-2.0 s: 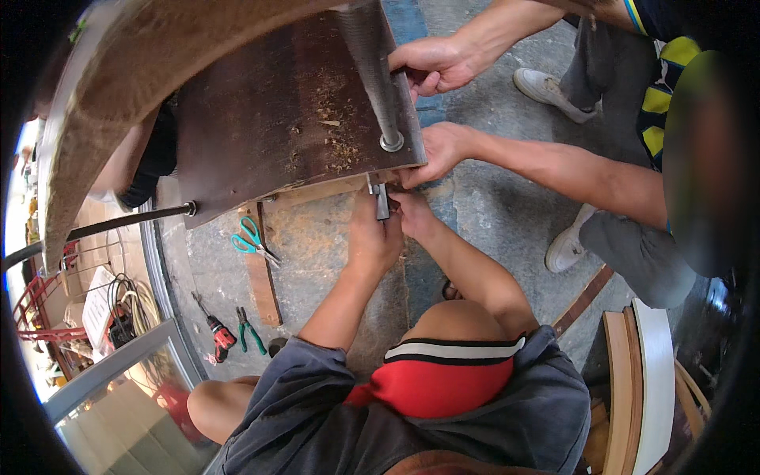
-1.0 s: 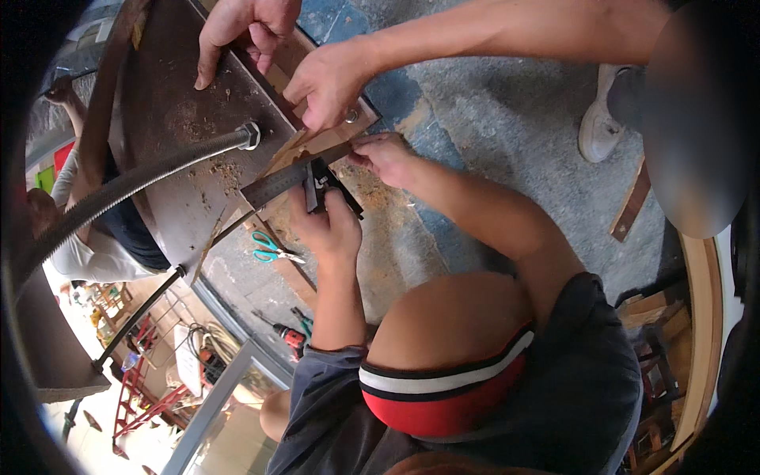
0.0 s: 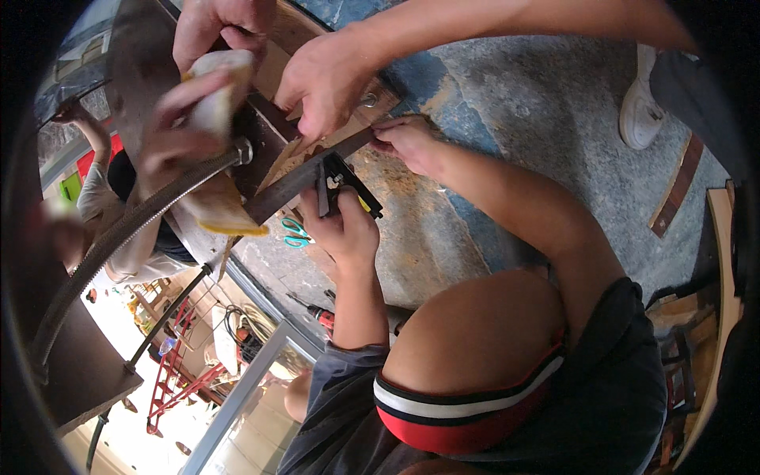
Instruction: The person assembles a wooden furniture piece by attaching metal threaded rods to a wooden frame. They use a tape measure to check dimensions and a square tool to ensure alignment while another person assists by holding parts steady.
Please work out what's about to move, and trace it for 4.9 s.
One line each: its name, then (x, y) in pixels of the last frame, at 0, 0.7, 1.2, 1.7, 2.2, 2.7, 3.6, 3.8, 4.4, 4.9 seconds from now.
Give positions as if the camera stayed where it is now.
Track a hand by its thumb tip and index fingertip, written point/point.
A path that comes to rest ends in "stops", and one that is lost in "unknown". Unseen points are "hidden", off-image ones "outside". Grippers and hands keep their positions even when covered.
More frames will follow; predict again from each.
combination square with black head: (330, 176) (382, 257) (397, 259) (393, 262) (333, 300) (331, 294) (211, 373) (170, 398) (168, 379) (166, 364)
left hand: (340, 190)/(323, 165) (376, 265)/(384, 254) (392, 265)/(400, 254) (390, 272)/(396, 259) (333, 310)/(336, 302) (332, 306)/(336, 296) (220, 380)/(207, 373) (174, 408)/(157, 401) (171, 384)/(155, 376) (169, 369)/(156, 361)
right hand: (376, 133)/(370, 131) (289, 167)/(246, 128) (294, 153)/(242, 83) (274, 148)/(222, 116) (290, 90)/(271, 65) (308, 64)/(276, 33) (259, 324)/(238, 301) (214, 280)/(194, 270) (216, 258)/(206, 247) (215, 256)/(201, 243)

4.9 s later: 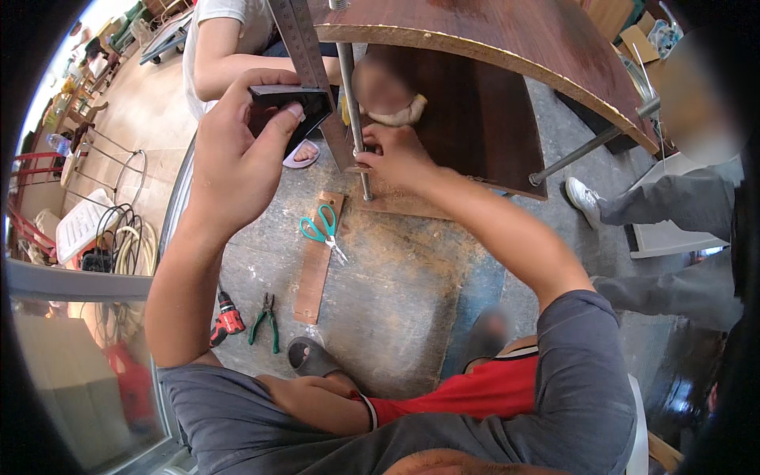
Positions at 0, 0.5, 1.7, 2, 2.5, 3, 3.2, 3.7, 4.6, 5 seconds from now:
combination square with black head: (304, 104) (315, 116) (316, 112) (313, 114) (299, 122) (312, 114) (304, 117) (302, 116) (266, 39) (277, 37)
left hand: (294, 110)/(294, 81) (298, 121)/(297, 96) (296, 121)/(298, 96) (295, 124)/(296, 100) (287, 133)/(287, 110) (300, 128)/(301, 102) (293, 132)/(295, 105) (296, 131)/(299, 107) (262, 40)/(263, 38) (269, 40)/(267, 39)
right hand: (361, 157)/(362, 137) (380, 162)/(377, 138) (355, 168)/(352, 144) (352, 171)/(352, 142) (349, 173)/(350, 145) (352, 171)/(351, 141) (350, 173)/(349, 142) (355, 171)/(354, 143) stops

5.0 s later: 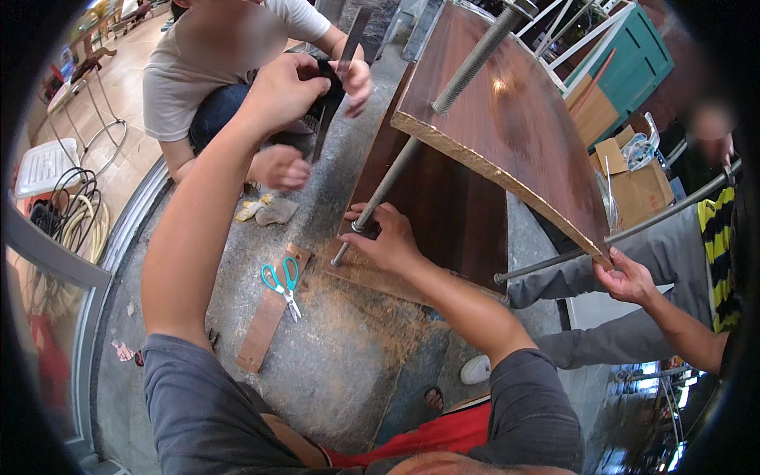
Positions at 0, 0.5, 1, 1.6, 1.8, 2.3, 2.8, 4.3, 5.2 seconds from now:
combination square with black head: (332, 83) (380, 30) stops
steel hex nut: hidden hidden (414, 137) hidden hidden hidden hidden (427, 123) (424, 123)
curved brown wooden shelf board: (505, 113) (505, 113) (515, 127) (506, 117) (502, 115) (502, 110) (506, 120) stops
left hand: (323, 82)/(318, 79) (352, 89)/(368, 56) (380, 116)/(406, 90) (393, 158)/(415, 101) (387, 157)/(415, 101) (402, 135)/(419, 89) (433, 142)/(431, 120) (439, 137)/(446, 119) (433, 133)/(447, 115)
right hand: (348, 238)/(354, 209) (346, 238)/(353, 211) (347, 239)/(353, 213) (348, 238)/(363, 223) (348, 239)/(364, 225) (348, 239)/(354, 215) (348, 241)/(359, 219) stops

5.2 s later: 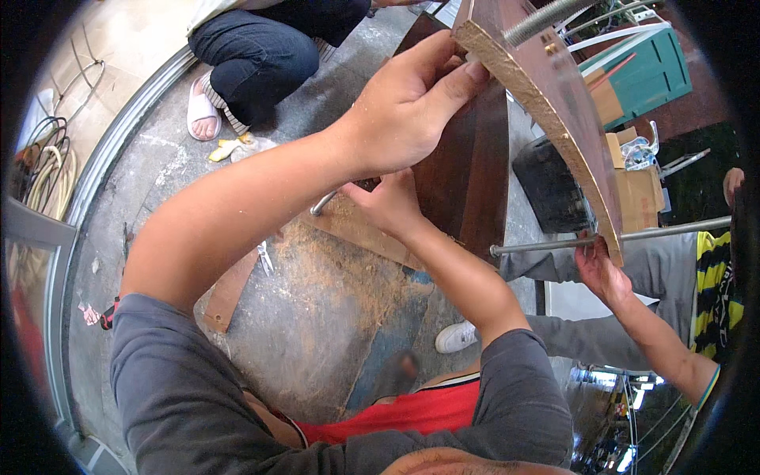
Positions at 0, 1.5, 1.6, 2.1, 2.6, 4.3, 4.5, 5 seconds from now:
left hand: (481, 73)/(496, 58) (434, 96)/(462, 64) (437, 95)/(462, 64) (458, 72)/(467, 58) outside outside (346, 279)/(366, 252) (323, 251)/(319, 233)
right hand: (336, 186)/(355, 162) (335, 186)/(349, 149) (336, 185)/(349, 150) (336, 187)/(353, 150) (348, 175)/(369, 150) (366, 144)/(393, 130) (389, 134)/(413, 142) (564, 162)/(660, 120)

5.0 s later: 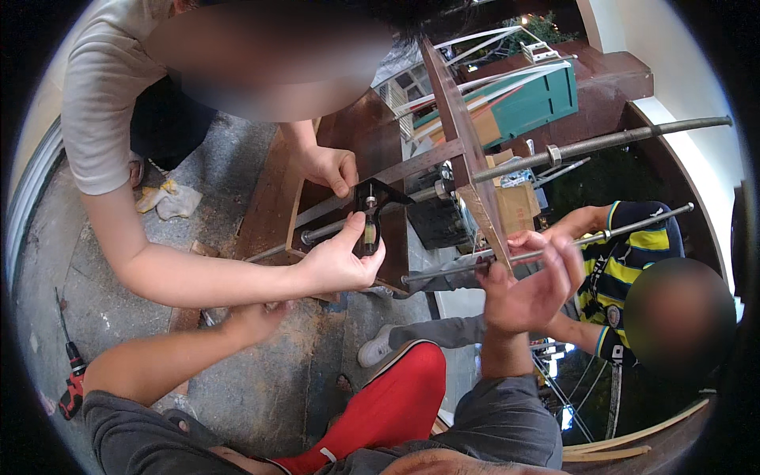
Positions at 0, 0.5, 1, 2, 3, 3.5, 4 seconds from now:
curved brown wooden shelf board: (465, 154) (453, 125) (452, 123) (453, 122) (449, 106) stops
left hand: (281, 305)/(272, 289) (351, 214)/(362, 224) (352, 212)/(361, 223) (430, 312)/(441, 255) (446, 295)/(449, 230) (441, 291)/(447, 217) (439, 203)/(432, 192)
right hand: (484, 262)/(531, 248) (470, 205)/(477, 138) (469, 208)/(461, 135) (474, 203)/(468, 141) stops

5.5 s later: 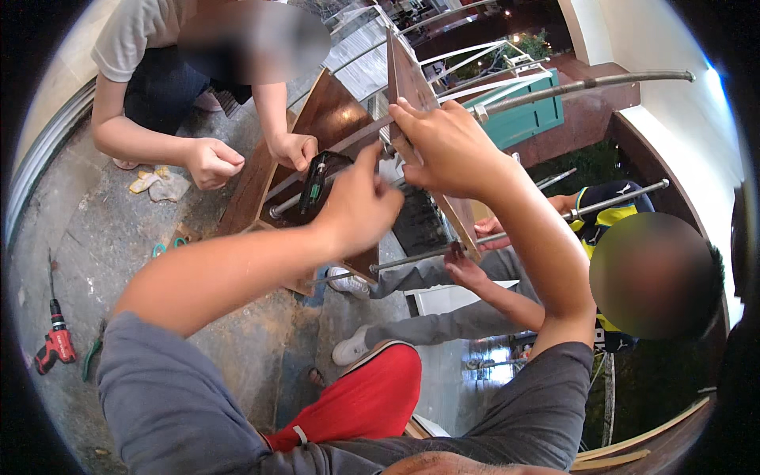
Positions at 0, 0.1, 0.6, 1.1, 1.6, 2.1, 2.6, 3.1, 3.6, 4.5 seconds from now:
curved brown wooden shelf board: (412, 95) (414, 97) (412, 97) (412, 96) (411, 96) (411, 92) (410, 96) (411, 94) (409, 96) (450, 106)
left hand: (390, 197)/(383, 150) (389, 219)/(388, 168) (389, 203)/(378, 155) (391, 199)/(381, 152) (382, 236)/(392, 184) (377, 222)/(391, 194) (377, 182)/(386, 141) (373, 149)/(385, 136) (349, 124)/(369, 133) (372, 154)/(374, 146)
right hand: (417, 160)/(403, 107) (419, 162)/(404, 109) (419, 162)/(404, 109) (417, 161)/(404, 110) (417, 162)/(404, 109) (417, 162)/(404, 106) (418, 164)/(406, 108) (416, 165)/(403, 108) (416, 164)/(401, 109) (408, 171)/(397, 132)

